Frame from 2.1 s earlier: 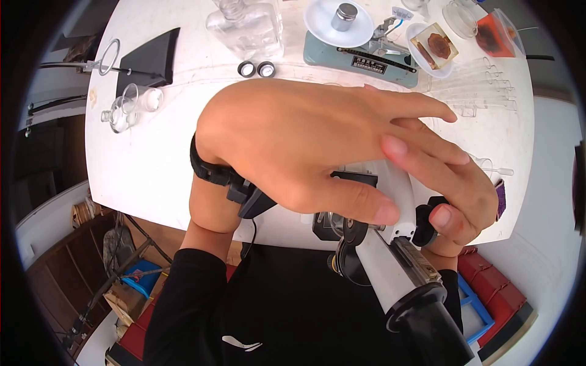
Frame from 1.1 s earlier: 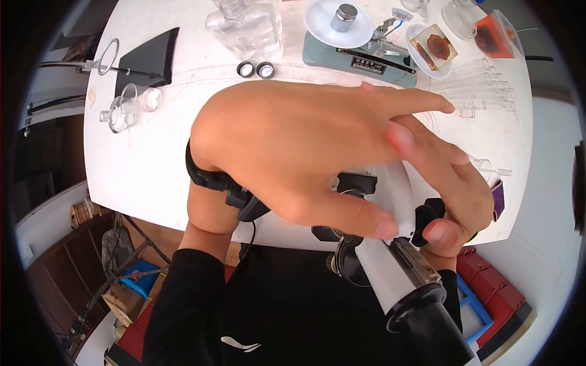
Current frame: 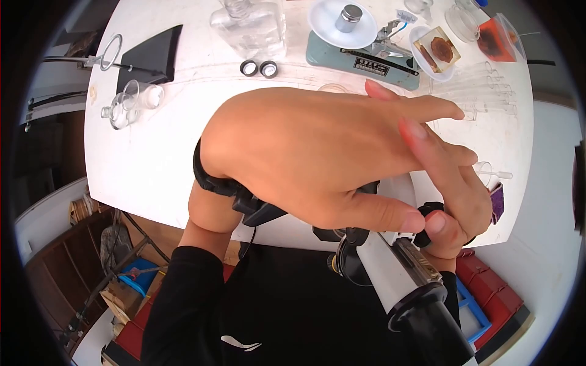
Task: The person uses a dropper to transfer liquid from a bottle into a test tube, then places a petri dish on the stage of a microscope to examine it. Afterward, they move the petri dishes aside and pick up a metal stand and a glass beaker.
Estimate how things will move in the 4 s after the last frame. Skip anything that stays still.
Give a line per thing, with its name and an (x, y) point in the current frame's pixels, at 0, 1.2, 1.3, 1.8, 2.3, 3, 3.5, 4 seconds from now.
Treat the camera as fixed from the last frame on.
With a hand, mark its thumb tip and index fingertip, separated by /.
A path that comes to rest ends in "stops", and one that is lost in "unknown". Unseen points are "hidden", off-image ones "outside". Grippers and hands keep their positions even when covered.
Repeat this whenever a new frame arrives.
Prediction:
left hand: (410, 222)/(453, 173) (401, 221)/(424, 165) (397, 213)/(420, 158) (385, 209)/(430, 139) (361, 184)/(430, 146) (351, 201)/(435, 174) (359, 217)/(457, 176) (372, 208)/(453, 190)
right hand: (446, 254)/(399, 136) (433, 239)/(385, 132) (433, 228)/(387, 125) (425, 206)/(396, 104) (395, 211)/(395, 114) (388, 220)/(430, 119) (396, 237)/(450, 133) (411, 263)/(453, 114)

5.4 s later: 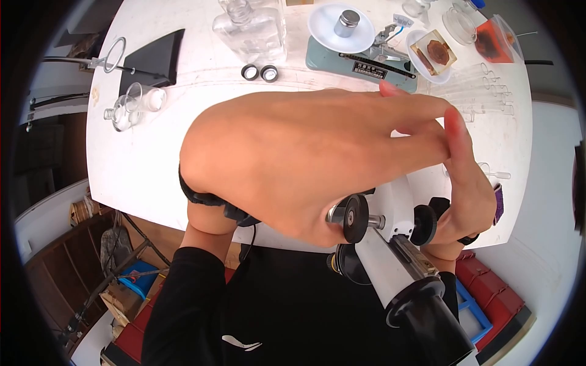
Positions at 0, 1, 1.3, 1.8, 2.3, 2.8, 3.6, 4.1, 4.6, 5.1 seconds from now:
clear glass petri dish: (342, 217) (342, 217) (342, 217) (342, 217) (342, 217) (352, 227) (359, 252) (430, 215) (405, 130) (387, 108)
left hand: (339, 200)/(426, 151) (362, 209)/(451, 178) (369, 196)/(452, 167) (362, 164)/(446, 137) (320, 256)/(440, 133) (314, 259)/(320, 178) (287, 206)/(269, 121) (307, 145)/(293, 79) (333, 130)/(331, 64) (333, 126)/(335, 65)
right hand: (389, 194)/(433, 104) (413, 251)/(493, 104) (412, 241)/(483, 97) (418, 189)/(460, 77) (396, 250)/(468, 189) (348, 250)/(436, 200) (352, 264)/(434, 222) (415, 226)/(487, 193) (392, 144)/(445, 95) (378, 131)/(410, 82)

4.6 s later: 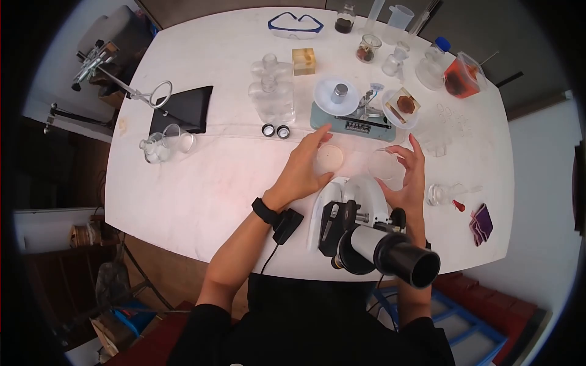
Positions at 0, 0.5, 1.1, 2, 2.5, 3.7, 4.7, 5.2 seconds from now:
clear glass petri dish: (385, 167) (371, 158) (372, 158) (368, 158) stops
glass petri dish with specimen: (330, 158) (330, 158) (330, 157) (328, 159) (315, 168) (322, 232) (341, 236) (345, 231)
left hand: (332, 174)/(329, 124) (332, 172)/(332, 125) (332, 173)/(333, 128) (333, 176)/(325, 123) (321, 189)/(312, 122) (328, 250)/(334, 186) (343, 252)/(345, 185) (345, 248)/(351, 184)
right hand: (377, 180)/(411, 136) (366, 172)/(385, 131) (369, 172)/(383, 138) (368, 175)/(378, 139) (390, 171)/(407, 136) (406, 176)/(426, 152) (402, 173)/(420, 149) (401, 173)/(418, 149)

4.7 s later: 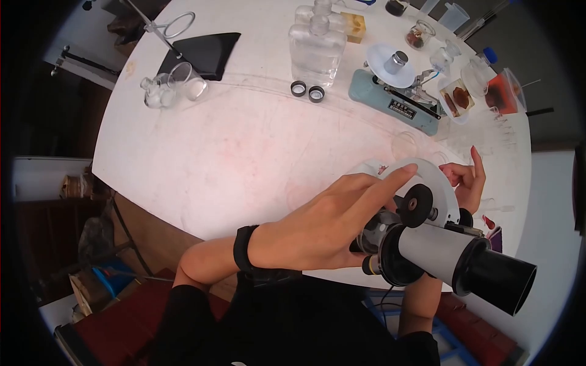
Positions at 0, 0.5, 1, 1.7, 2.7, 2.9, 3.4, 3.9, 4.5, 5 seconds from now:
glass petri dish with specimen: (374, 232) (380, 226) (383, 220) (384, 219) (381, 228) stops
left hand: (376, 254)/(408, 165) (378, 249)/(410, 166) (364, 235)/(392, 191) (371, 230)/(374, 209) (371, 235)/(369, 212) (369, 237)/(370, 210) (366, 238)/(366, 213) (364, 243)/(367, 215) (364, 239)/(368, 212) (366, 237)/(370, 212)
right hand: (446, 172)/(471, 149) (446, 172)/(470, 149) (446, 177)/(470, 153) (403, 253)/(416, 195) (395, 228)/(392, 202) (401, 210)/(390, 199) (396, 160)/(386, 153) (393, 187)/(382, 180) (396, 167)/(384, 163) (398, 163)/(387, 162)

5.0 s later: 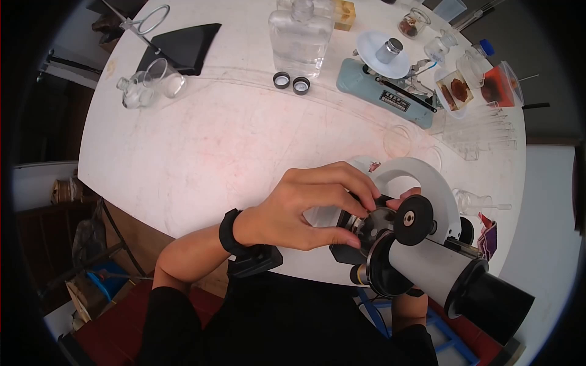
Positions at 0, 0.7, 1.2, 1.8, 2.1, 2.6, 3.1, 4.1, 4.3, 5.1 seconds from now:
left hand: (357, 246)/(361, 220) (358, 250)/(367, 214) (359, 250)/(374, 209) (359, 245)/(369, 212) (360, 241)/(363, 214) (361, 238)/(362, 211) (360, 245)/(359, 216) (359, 250)/(357, 224) (359, 248)/(359, 225) (360, 244)/(365, 219)
right hand: (391, 160)/(379, 158) (389, 198)/(377, 197) (386, 213)/(379, 209) (397, 258)/(390, 222) (389, 241)/(392, 217) (390, 235)/(403, 217) (389, 236)/(399, 224) (396, 238)/(408, 229) (392, 244)/(406, 232) (392, 243)/(406, 230)

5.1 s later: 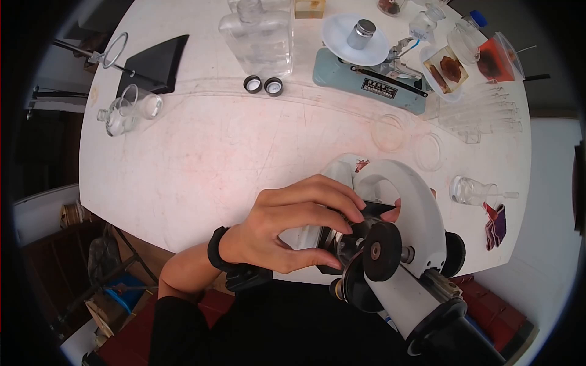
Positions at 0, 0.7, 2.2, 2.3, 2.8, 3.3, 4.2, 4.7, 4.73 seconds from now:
right hand: (380, 252)/(396, 238) (380, 252)/(399, 238) (428, 288)/(469, 228) (426, 280)/(464, 223) (425, 260)/(451, 210) (430, 268)/(445, 217) (417, 284)/(442, 218) (408, 288)/(461, 225) (407, 287)/(462, 227)

